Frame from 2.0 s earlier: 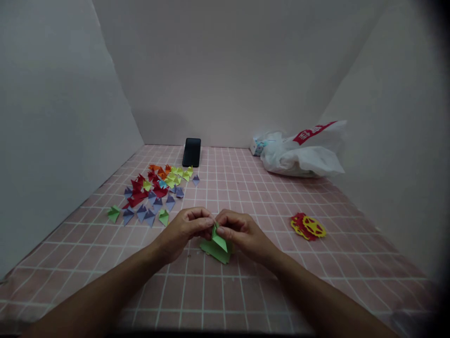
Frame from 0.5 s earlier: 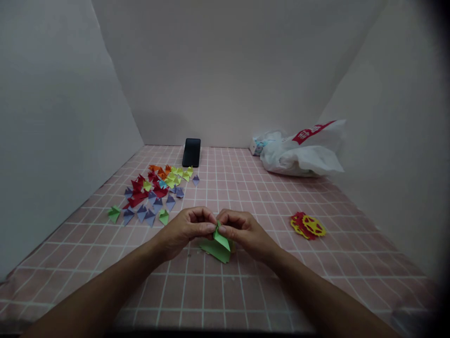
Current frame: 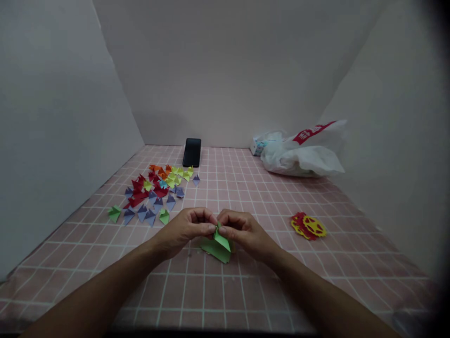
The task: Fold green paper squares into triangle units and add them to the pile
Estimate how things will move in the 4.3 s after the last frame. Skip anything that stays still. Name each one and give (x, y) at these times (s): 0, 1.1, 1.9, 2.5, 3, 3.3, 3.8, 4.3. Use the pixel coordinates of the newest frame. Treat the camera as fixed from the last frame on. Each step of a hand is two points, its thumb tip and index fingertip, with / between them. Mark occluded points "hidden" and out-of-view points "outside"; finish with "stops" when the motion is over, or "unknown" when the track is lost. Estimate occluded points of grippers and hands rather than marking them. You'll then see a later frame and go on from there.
left hand: (216, 229)/(216, 226) (219, 231)/(216, 227) (215, 236)/(218, 225) (214, 224)/(216, 222) (213, 223)/(214, 224) (212, 223)/(214, 227) (209, 216)/(214, 223) (214, 220)/(213, 225)

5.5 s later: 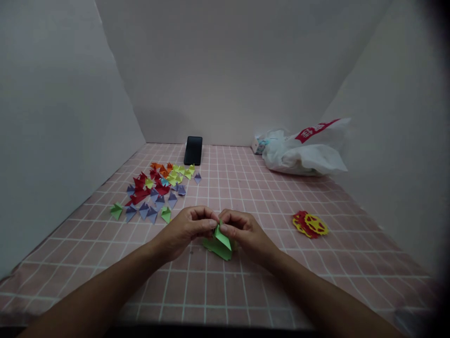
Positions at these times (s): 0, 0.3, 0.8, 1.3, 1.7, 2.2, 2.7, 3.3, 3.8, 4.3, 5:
green folded paper triangle unit: (222, 237) (223, 236) (222, 237) (222, 235) (221, 234) (220, 220) (221, 217) (219, 218) (218, 218) (196, 191) (196, 191)
left hand: (218, 225)/(218, 223) (219, 226)/(218, 224) (219, 224)/(216, 227) (218, 221)/(219, 222) (217, 220)/(217, 225) (216, 216)/(219, 220) (218, 218)/(220, 218) (217, 215)/(214, 223) (219, 220)/(215, 222) (190, 186)/(191, 186) (191, 186)/(190, 179)
right hand: (220, 228)/(222, 233) (221, 228)/(224, 234) (221, 228)/(222, 234) (220, 226)/(221, 231) (220, 226)/(221, 231) (225, 216)/(224, 221) (226, 216)/(222, 219) (224, 217)/(219, 220) (222, 217)/(219, 221) (241, 202)/(236, 200) (247, 202)/(240, 203)

